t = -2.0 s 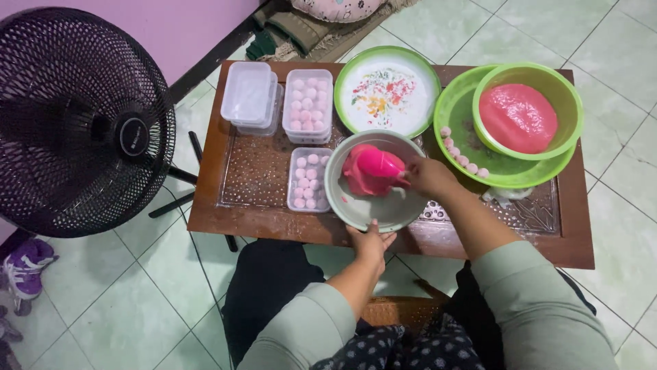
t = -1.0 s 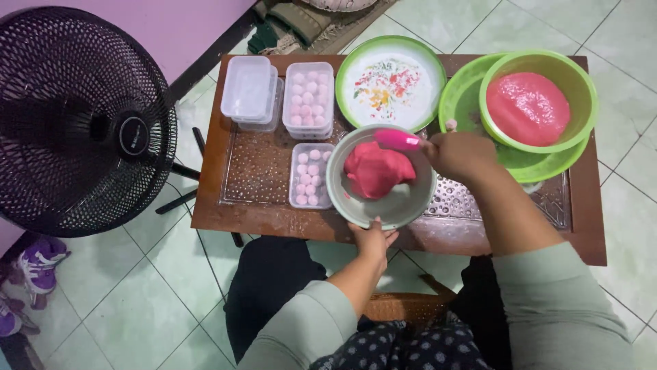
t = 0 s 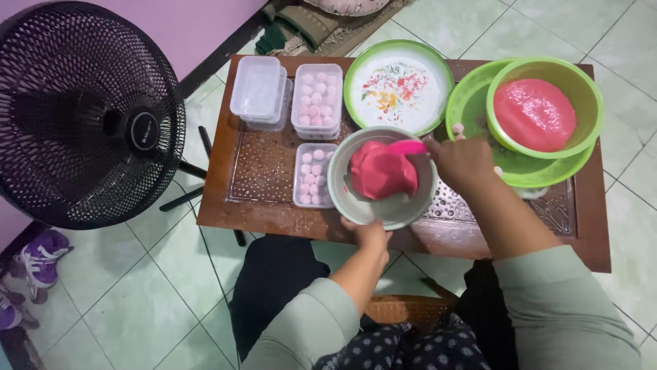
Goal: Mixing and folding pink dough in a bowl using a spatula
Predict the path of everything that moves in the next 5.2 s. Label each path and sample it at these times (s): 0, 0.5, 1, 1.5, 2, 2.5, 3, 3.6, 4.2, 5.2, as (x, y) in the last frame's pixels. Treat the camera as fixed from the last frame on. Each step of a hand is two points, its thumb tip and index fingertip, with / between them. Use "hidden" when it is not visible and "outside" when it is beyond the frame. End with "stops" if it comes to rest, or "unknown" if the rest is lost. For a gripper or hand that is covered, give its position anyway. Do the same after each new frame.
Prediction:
pink plastic spatula: (413, 148) (409, 154) (409, 163) (409, 170) (404, 174) (397, 206) (382, 176) (400, 165) (415, 157) (393, 171)
left hand: (380, 218)/(342, 217) (388, 217)/(354, 216) (373, 211)/(338, 203) (382, 215)/(370, 214) (384, 212)/(363, 208) (388, 216)/(368, 209) (390, 218)/(364, 212) (389, 218)/(375, 213) (370, 203)/(341, 208) (364, 211)/(345, 205)
right hand: (437, 151)/(436, 155) (438, 159)/(428, 153) (445, 169)/(424, 159) (430, 175)/(429, 176) (423, 173)/(425, 180) (404, 214)/(413, 218) (390, 175)/(402, 185) (422, 173)/(424, 174) (427, 168)/(438, 176) (414, 191)/(409, 174)

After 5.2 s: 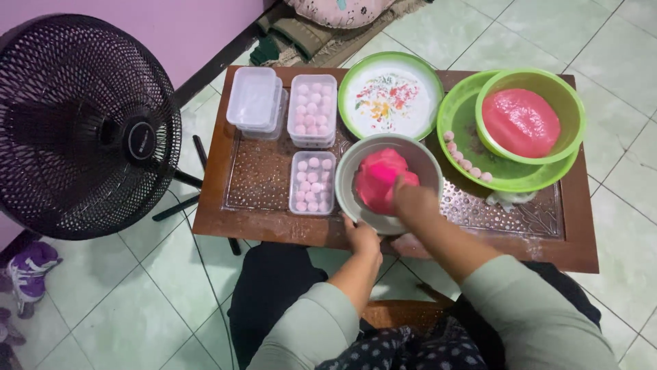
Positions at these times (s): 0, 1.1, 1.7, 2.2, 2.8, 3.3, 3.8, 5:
pink plastic spatula: (388, 176) (420, 200) (406, 186) (411, 162) (388, 188) (392, 214) stops
left hand: (360, 216)/(341, 210) (348, 208)/(344, 212) (358, 219)/(345, 201) (357, 214)/(339, 198) (376, 217)/(351, 203) (355, 139)/(356, 137) (372, 118)/(366, 103) (364, 114)/(369, 99)
right hand: (408, 195)/(403, 179) (439, 218)/(446, 210) (432, 190)/(431, 197) (437, 172)/(439, 180) (410, 206)/(410, 191) (421, 243)/(421, 214) (418, 254)/(413, 228) (409, 263)/(399, 240)

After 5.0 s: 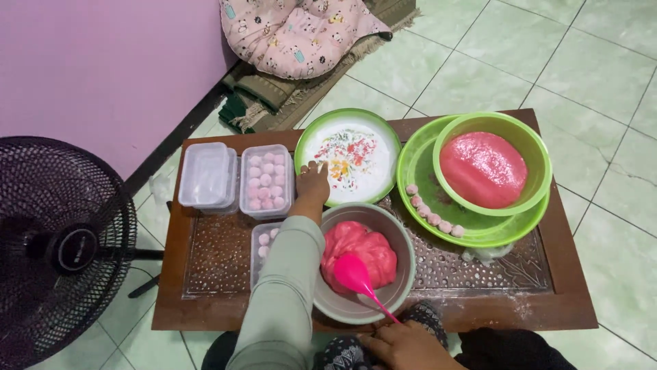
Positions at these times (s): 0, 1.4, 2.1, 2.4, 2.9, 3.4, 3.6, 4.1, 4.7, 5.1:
pink plastic spatula: (362, 285) (362, 285) (362, 285) (362, 285) (362, 285) (365, 279) (360, 276) (369, 248) (365, 222) (344, 256)
left hand: (321, 181)/(325, 163) (324, 159)/(315, 169) (326, 170)/(323, 173) (323, 174)/(333, 158) (324, 181)/(321, 168) (320, 173)/(307, 177) (300, 186)/(288, 168) (271, 216)/(275, 218) (290, 233)/(289, 230) (305, 229)/(285, 232)
right hand: (372, 365)/(361, 336) outside/(362, 343) outside/(362, 349) outside/(362, 348) (382, 360)/(384, 350) (379, 333)/(367, 312) (367, 318)/(363, 312) (384, 277)/(382, 271) (371, 242)/(374, 245) (347, 281)/(339, 267)

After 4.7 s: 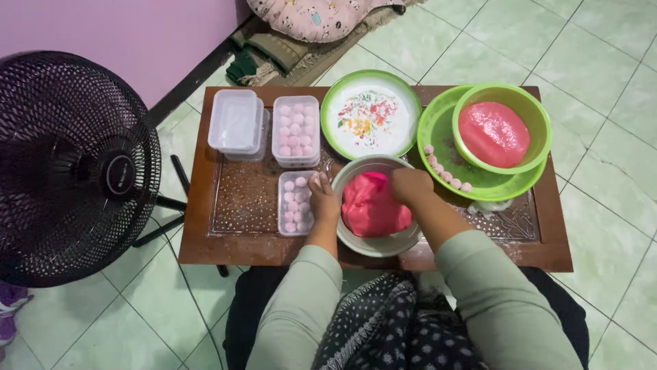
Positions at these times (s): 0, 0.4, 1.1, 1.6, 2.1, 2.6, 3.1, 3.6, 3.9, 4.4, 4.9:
pink plastic spatula: (380, 177) (357, 208) (401, 233) (389, 223) (381, 186) (384, 168) (411, 202) (392, 233) (376, 233) (399, 193) (407, 186)
lump of matte pink dough: (375, 206) (378, 209) (385, 217) (379, 212) (373, 203) (377, 203) (377, 208) (364, 213) (360, 209) (372, 191) (378, 195)
left hand: (321, 174)/(316, 174) (334, 173)/(311, 177) (330, 175)/(313, 185) (338, 199)/(316, 198) (339, 197)/(322, 196) (338, 195)/(323, 190) (333, 194)/(319, 190) (324, 193)/(326, 190) (324, 197)/(329, 199) (328, 201)/(330, 203) (329, 201)/(330, 201)
right hand: (397, 185)/(397, 189) (370, 221)/(362, 209) (431, 254)/(417, 236) (408, 235)/(412, 234) (400, 185)/(402, 192) (403, 175)/(400, 176) (429, 199)/(432, 204) (400, 236)/(407, 242) (390, 233)/(392, 244) (407, 196)/(414, 204) (437, 188)/(438, 189)

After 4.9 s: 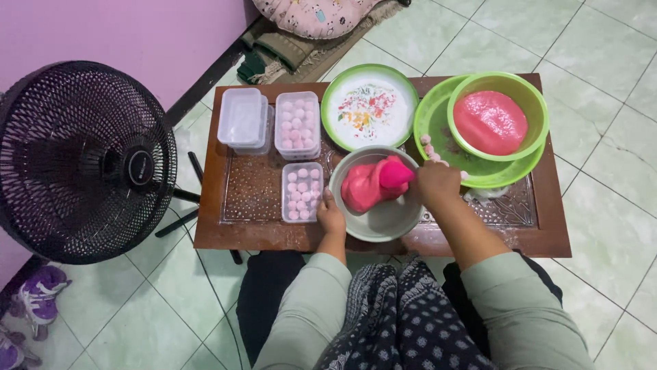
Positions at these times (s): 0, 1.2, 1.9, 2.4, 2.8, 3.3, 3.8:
pink plastic spatula: (401, 175) (383, 182) (371, 200) (386, 216) (398, 196) (374, 208) (392, 211)
lump of matte pink dough: (373, 184) (369, 190) (369, 202) (374, 200) (370, 195) (374, 193) (375, 197)
left hand: (327, 190)/(329, 190) (327, 190)/(330, 190) (326, 191)/(330, 195) (335, 188)/(328, 180) (337, 204)/(327, 204) (337, 191)/(325, 192) (318, 196)/(317, 193)
right hand: (424, 175)/(426, 177) (404, 190)/(403, 194) (392, 210)/(388, 204) (406, 223)/(408, 225) (415, 196)/(418, 206) (393, 214)/(395, 214) (407, 214)/(415, 217)

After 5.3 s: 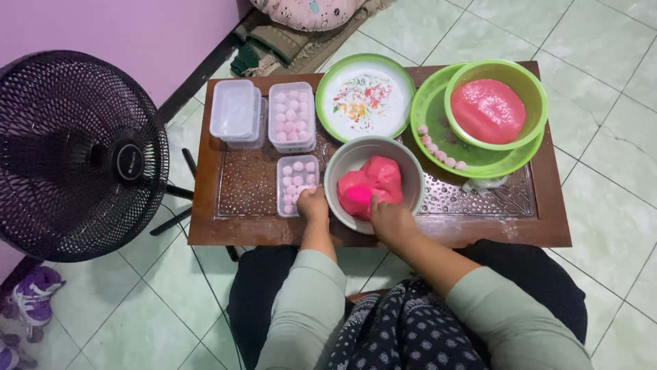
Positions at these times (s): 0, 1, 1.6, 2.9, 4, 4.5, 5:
pink plastic spatula: (364, 196) (396, 199) (387, 210) (397, 178) (374, 208) (403, 166) (360, 161)
left hand: (320, 187)/(319, 191) (319, 191)/(321, 189) (317, 181)/(319, 187) (317, 181)/(325, 185) (314, 181)/(314, 179) (313, 183)/(314, 184) (320, 179)/(322, 173)
right hand: (381, 214)/(377, 202) (420, 213)/(421, 217) (406, 221)/(406, 224) (406, 188)/(408, 191) (385, 212)/(392, 214) (415, 177)/(423, 176) (376, 166)/(375, 172)

